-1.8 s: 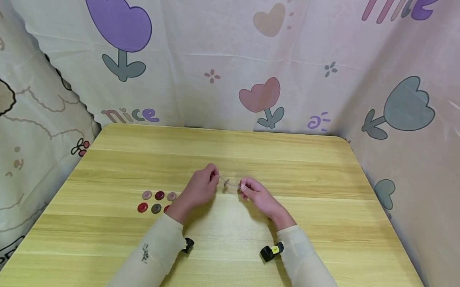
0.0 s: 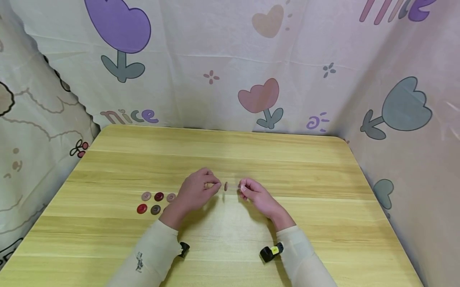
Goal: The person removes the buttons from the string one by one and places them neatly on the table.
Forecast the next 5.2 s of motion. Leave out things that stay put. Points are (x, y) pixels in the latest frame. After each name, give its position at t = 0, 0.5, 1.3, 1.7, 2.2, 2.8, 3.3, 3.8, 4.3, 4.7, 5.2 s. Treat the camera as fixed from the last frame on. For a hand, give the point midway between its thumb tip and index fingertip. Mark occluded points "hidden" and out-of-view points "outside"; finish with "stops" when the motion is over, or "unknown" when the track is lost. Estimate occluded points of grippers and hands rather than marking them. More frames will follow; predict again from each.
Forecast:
pale pink button: (226, 187) (227, 186) (225, 189) (220, 187) (212, 187) (203, 184) (194, 183) (185, 182) (175, 183) (168, 183) (162, 184)
thin beige string: (221, 186) (223, 185) (222, 189) (225, 188) (221, 187) (216, 186) (213, 186) (212, 186) (207, 186) (204, 186) (202, 186)
left hand: (215, 187) (214, 187) (223, 193) (217, 193) (209, 191) (200, 189) (190, 187) (181, 187) (171, 186) (164, 187) (159, 187)

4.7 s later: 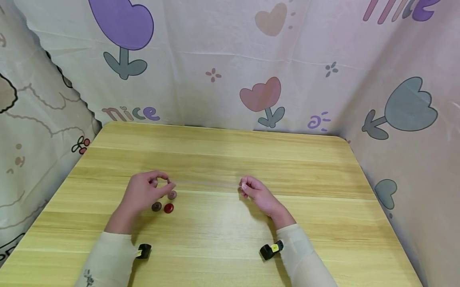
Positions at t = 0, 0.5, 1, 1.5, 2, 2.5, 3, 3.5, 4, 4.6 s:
pale pink button: (169, 181) (163, 181) (158, 183) (150, 187) (154, 199) (160, 208) (165, 217) stops
thin beige string: (206, 184) (203, 184) (201, 185) (213, 195) stops
left hand: (166, 184) (160, 185) (154, 186) (147, 190) (151, 204) (156, 214) (161, 222) stops

